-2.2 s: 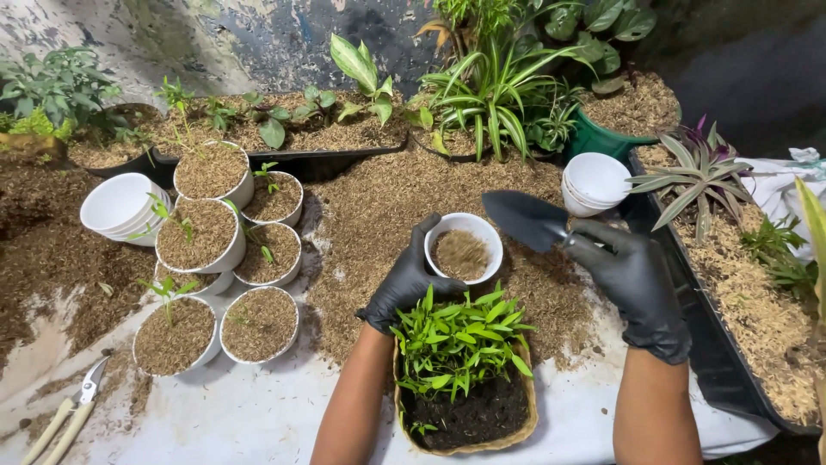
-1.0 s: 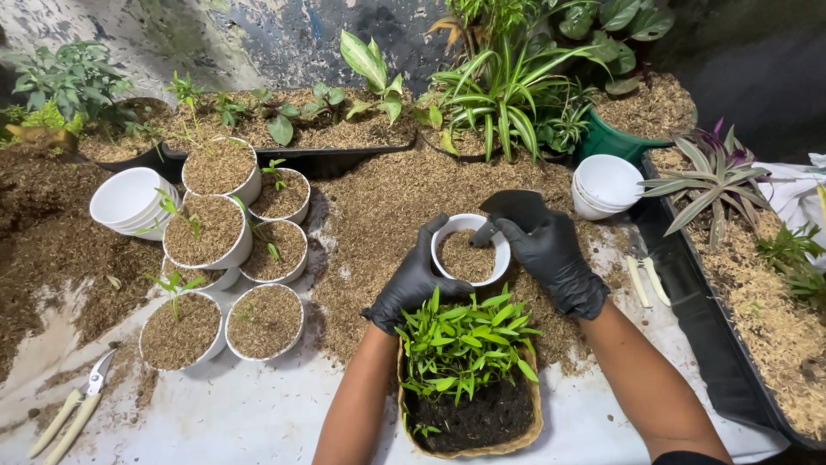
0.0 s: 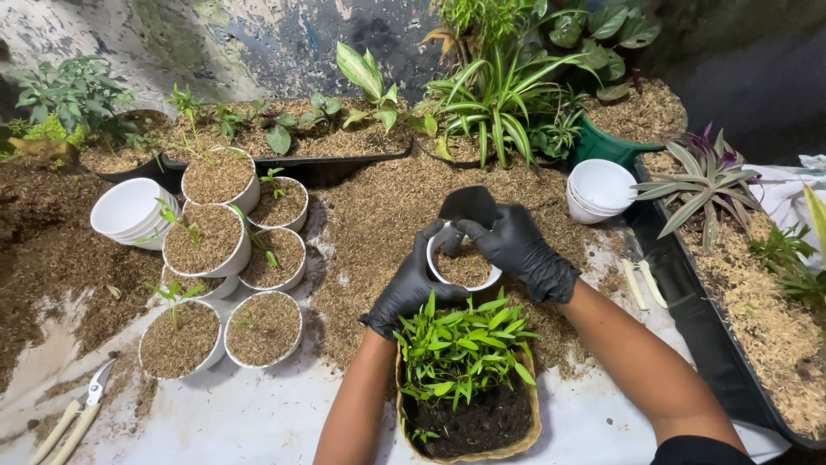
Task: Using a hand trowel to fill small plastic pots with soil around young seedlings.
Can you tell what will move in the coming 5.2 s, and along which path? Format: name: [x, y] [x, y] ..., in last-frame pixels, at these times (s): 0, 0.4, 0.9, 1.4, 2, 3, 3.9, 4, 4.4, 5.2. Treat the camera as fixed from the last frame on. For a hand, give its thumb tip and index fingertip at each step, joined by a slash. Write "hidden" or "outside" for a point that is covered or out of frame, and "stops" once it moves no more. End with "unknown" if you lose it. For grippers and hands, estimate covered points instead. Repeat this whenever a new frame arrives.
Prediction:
black hand trowel: [463, 217] [452, 230] [466, 210] [455, 230] [478, 241] [517, 220] [472, 225] [473, 223] [466, 243] [513, 226]
right hand: [452, 227]/[464, 231] [424, 234]/[438, 238] [461, 219]/[477, 226] [447, 239]/[457, 244] [461, 247]/[467, 248] [493, 216]/[501, 214] [462, 233]/[469, 234] [460, 229]/[467, 232] [458, 250]/[471, 256] [504, 238]/[512, 236]

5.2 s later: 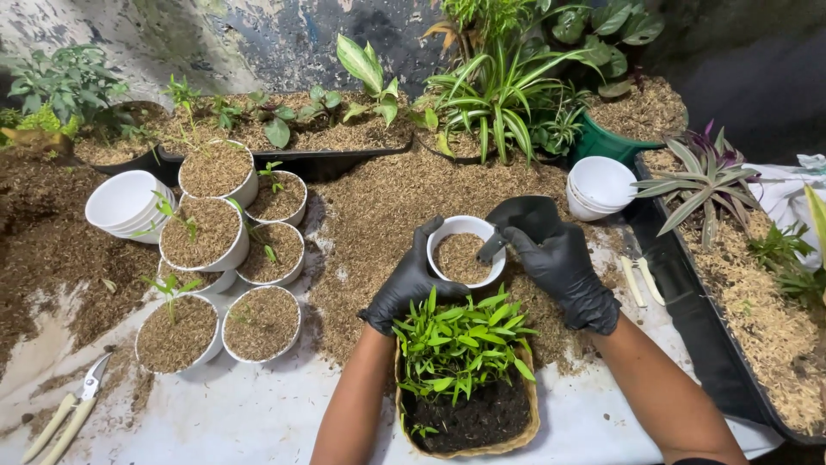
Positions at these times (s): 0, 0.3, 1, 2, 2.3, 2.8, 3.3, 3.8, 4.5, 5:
black hand trowel: [514, 222] [500, 227] [511, 211] [466, 227] [451, 228] [472, 202] [549, 182] [645, 352] [587, 279] [629, 315]
right hand: [504, 235]/[513, 232] [491, 238]/[494, 233] [501, 219]/[510, 221] [463, 237]/[469, 240] [444, 240]/[455, 241] [459, 213]/[477, 214] [555, 209]/[561, 190] [659, 367]/[658, 378] [615, 298]/[607, 284] [646, 332]/[648, 327]

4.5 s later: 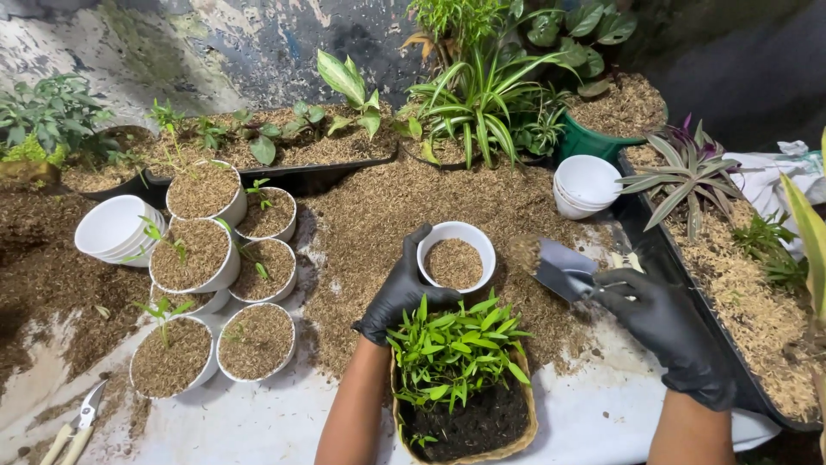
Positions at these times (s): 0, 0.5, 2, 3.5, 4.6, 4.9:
black hand trowel: [576, 278] [620, 310] [631, 315] [629, 342] [583, 262] [610, 304]
right hand: [604, 295]/[596, 281] [637, 326]/[640, 321] [645, 325]/[645, 317] [651, 361]/[651, 347] [607, 277]/[607, 262] [628, 315]/[623, 313]

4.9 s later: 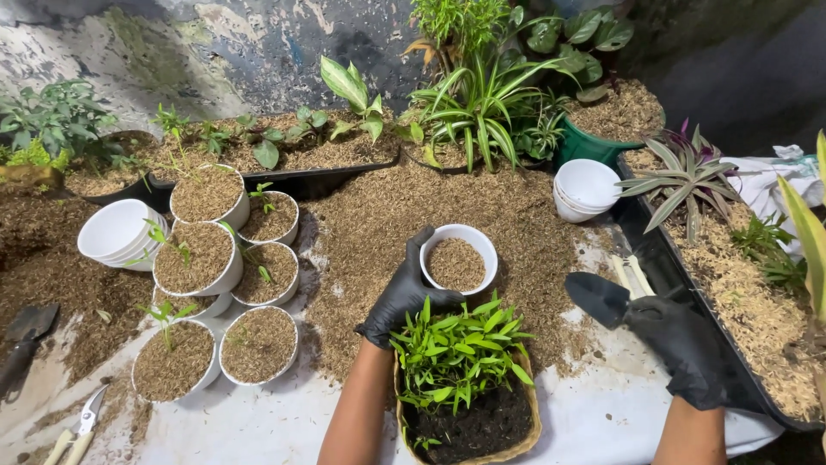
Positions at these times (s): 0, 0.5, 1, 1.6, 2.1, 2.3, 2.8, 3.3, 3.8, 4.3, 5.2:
black hand trowel: [612, 306] [590, 287] [555, 220] [505, 224] [498, 221] [487, 214] [468, 219] [444, 224] [465, 202] [466, 206] [464, 248]
right hand: [630, 316]/[625, 314] [618, 303]/[611, 299] [581, 248]/[581, 223] [489, 233]/[493, 227] [488, 223]/[495, 218] [489, 225]/[496, 223] [460, 228]/[464, 228] [438, 234]/[445, 232] [459, 214]/[475, 218] [456, 214]/[471, 220] [448, 261]/[457, 258]

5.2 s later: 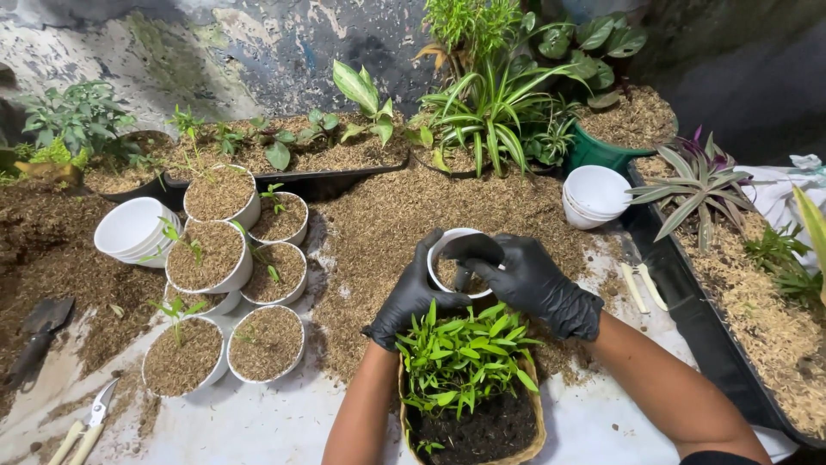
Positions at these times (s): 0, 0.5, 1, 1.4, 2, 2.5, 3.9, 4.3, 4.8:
black hand trowel: [470, 253] [500, 253] [508, 230] [494, 218] [468, 230] [478, 239] [473, 227] [478, 215] [470, 198]
right hand: [453, 265]/[462, 263] [482, 259]/[479, 245] [496, 230]/[497, 225] [493, 227]/[497, 224] [463, 240]/[470, 241] [460, 248]/[464, 247] [467, 237]/[475, 234] [471, 227]/[475, 219] [457, 232]/[463, 210]

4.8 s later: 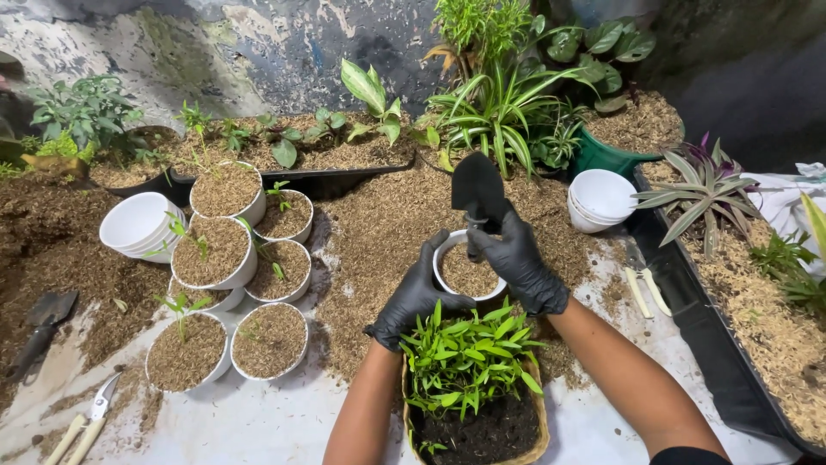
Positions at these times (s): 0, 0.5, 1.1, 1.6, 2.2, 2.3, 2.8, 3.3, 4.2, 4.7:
black hand trowel: [478, 200] [615, 303] [598, 307] [534, 271] [615, 306] [590, 301] [578, 276] [599, 295] [579, 288] [621, 341]
right hand: [464, 233]/[470, 212] [633, 326]/[634, 313] [619, 324]/[619, 318] [562, 292]/[562, 273] [630, 316]/[629, 319] [607, 313]/[603, 316] [607, 299]/[603, 289] [622, 315]/[619, 297] [607, 312]/[600, 296] [647, 352]/[642, 350]

